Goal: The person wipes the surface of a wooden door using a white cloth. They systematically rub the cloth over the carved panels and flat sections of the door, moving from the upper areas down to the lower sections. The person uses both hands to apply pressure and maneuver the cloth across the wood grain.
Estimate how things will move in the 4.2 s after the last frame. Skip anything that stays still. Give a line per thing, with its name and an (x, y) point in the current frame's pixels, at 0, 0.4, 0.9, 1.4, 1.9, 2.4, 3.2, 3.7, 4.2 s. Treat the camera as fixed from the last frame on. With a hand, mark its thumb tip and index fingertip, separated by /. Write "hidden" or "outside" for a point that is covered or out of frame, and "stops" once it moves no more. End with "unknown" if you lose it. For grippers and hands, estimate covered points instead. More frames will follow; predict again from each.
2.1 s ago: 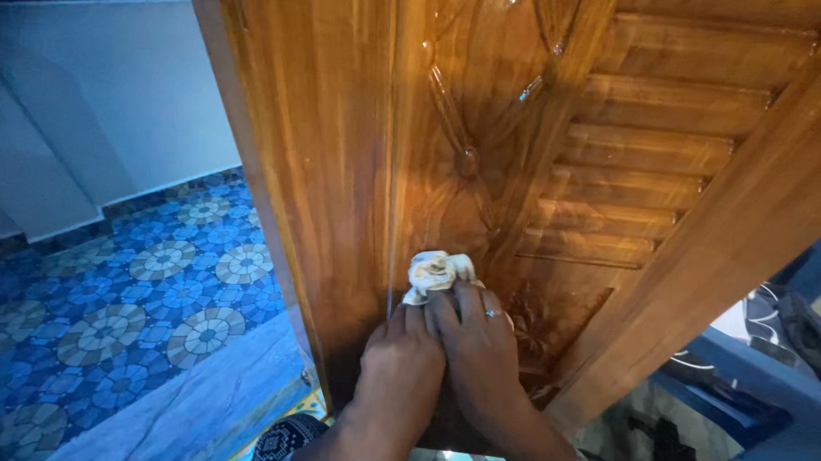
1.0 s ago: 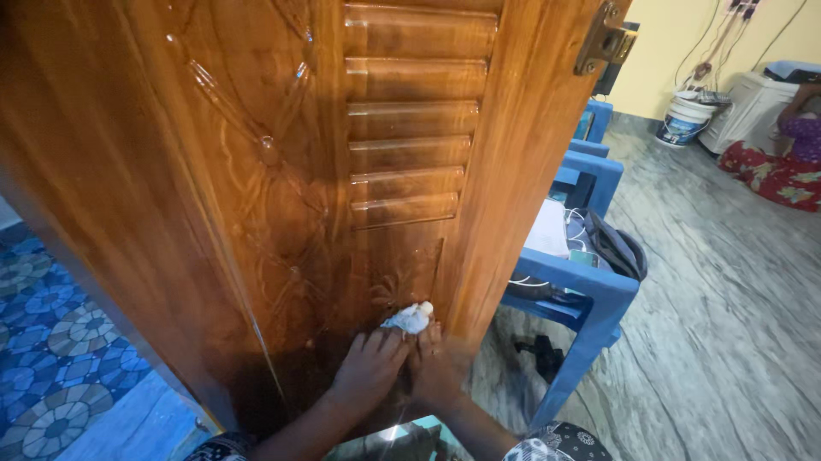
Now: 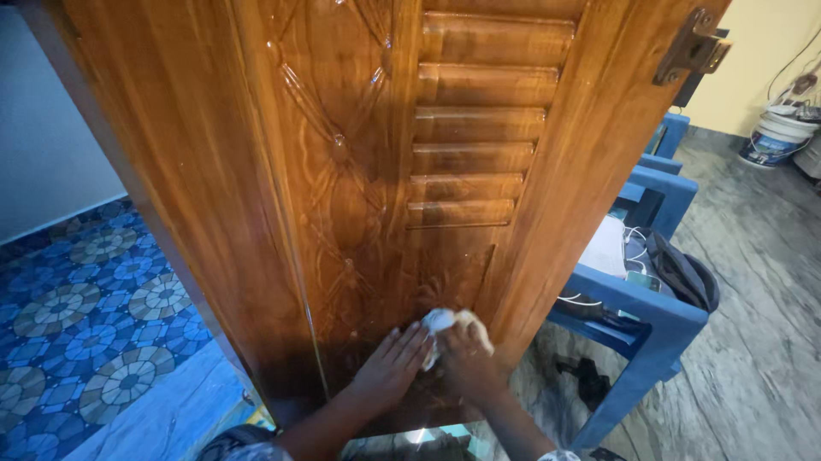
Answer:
white cloth: (454, 332) (497, 284) (427, 332) (366, 226) (354, 296) (528, 196) (311, 128) outside outside
left hand: (410, 372)/(428, 337) (463, 326)/(479, 294) (388, 374)/(405, 341) (310, 268)/(309, 230) (304, 338)/(304, 304) (478, 235)/(498, 191) (270, 202)/(234, 141) (336, 10)/outside unknown
right hand: (447, 361)/(442, 333) (480, 316)/(490, 286) (409, 363)/(412, 333) (333, 262)/(325, 221) (339, 332)/(319, 306) (491, 235)/(493, 190) (275, 194)/(249, 116) outside outside

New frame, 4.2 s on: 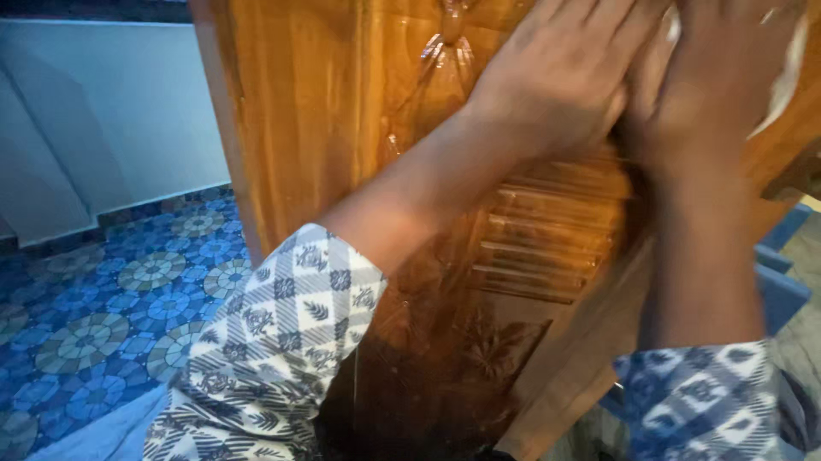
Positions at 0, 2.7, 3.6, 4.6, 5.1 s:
white cloth: (731, 58) outside (662, 275) (535, 202) (492, 213)
right hand: (664, 40)/outside (731, 52)/(757, 20) (607, 287)/(661, 264) (484, 221)/(514, 171) (455, 240)/(457, 171)

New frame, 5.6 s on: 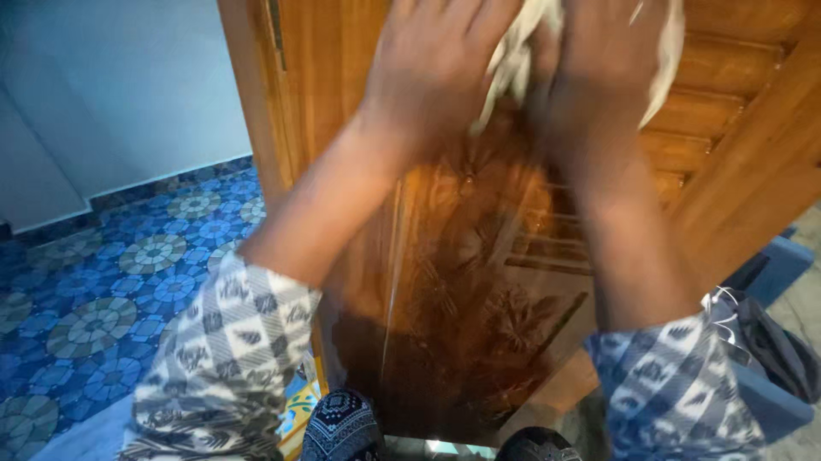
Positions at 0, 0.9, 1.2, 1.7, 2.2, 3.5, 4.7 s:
white cloth: (562, 186) (567, 187) (727, 86) (639, 256) (588, 278) (671, 242) (558, 88)

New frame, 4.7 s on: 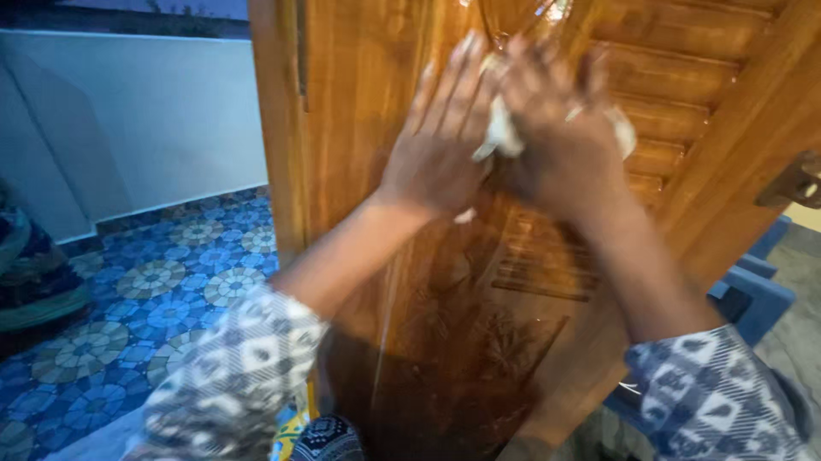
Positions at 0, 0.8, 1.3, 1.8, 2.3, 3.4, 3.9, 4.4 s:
white cloth: (532, 125) (637, 271) (554, 313) (419, 315) (518, 342) (480, 264) (412, 361) (482, 313)
left hand: (471, 149)/(485, 69) (624, 297)/(648, 248) (527, 329)/(559, 299) (405, 335)/(405, 288) (504, 367)/(513, 329) (467, 305)/(490, 280) (407, 383)/(399, 349) (461, 351)/(479, 327)
right hand: (500, 153)/(497, 71) (626, 291)/(662, 252) (544, 332)/(574, 303) (420, 327)/(420, 290) (520, 359)/(531, 333) (482, 313)/(495, 284) (412, 378)/(402, 348) (494, 342)/(490, 327)

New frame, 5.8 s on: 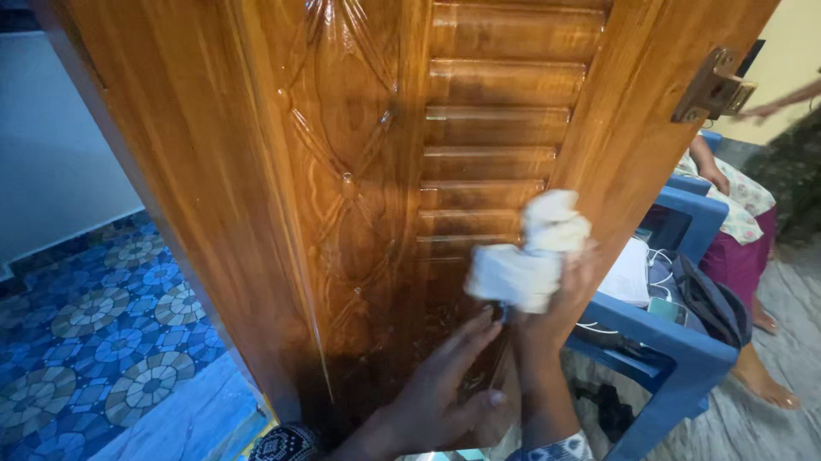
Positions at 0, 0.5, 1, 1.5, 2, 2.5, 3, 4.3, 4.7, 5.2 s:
white cloth: (534, 256) (308, 304) (445, 198) (549, 250) (337, 313) (452, 270) (513, 278) (504, 273) (417, 263) (329, 266)
left hand: (486, 395)/(486, 331) (391, 357)/(396, 333) (315, 354)/(316, 339) (440, 379)/(439, 365) (429, 356)/(425, 320) (425, 309)/(411, 269) (505, 327)/(518, 296) (480, 303)/(488, 284) (399, 285)/(398, 271) (357, 301)/(307, 254)
right hand: (511, 276)/(542, 257) (299, 322)/(285, 308) (423, 238)/(430, 215) (472, 266)/(494, 240) (383, 347)/(377, 320) (456, 275)/(459, 261) (535, 289)/(546, 265) (506, 271)/(532, 268) (432, 307)/(449, 267) (367, 325)/(367, 282)

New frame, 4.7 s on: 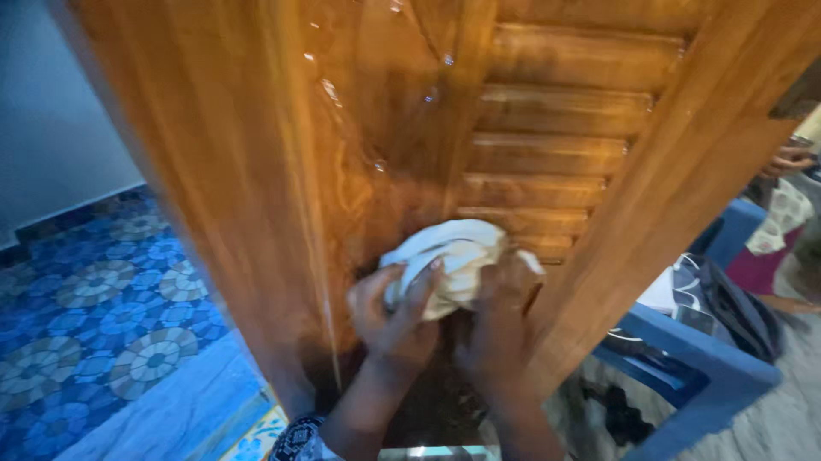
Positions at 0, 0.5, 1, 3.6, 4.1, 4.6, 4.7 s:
white cloth: (449, 260) (352, 262) (454, 202) (674, 182) (752, 89) outside (749, 55)
left hand: (429, 285)/(431, 271) (385, 305)/(329, 250) (505, 232)/(489, 185) (689, 200)/(745, 182) unknown
right hand: (461, 308)/(484, 265) (390, 326)/(391, 279) (515, 341)/(531, 285) (646, 344)/(679, 287) (597, 342)/(619, 278) (621, 351)/(646, 287) (643, 335)/(673, 286)

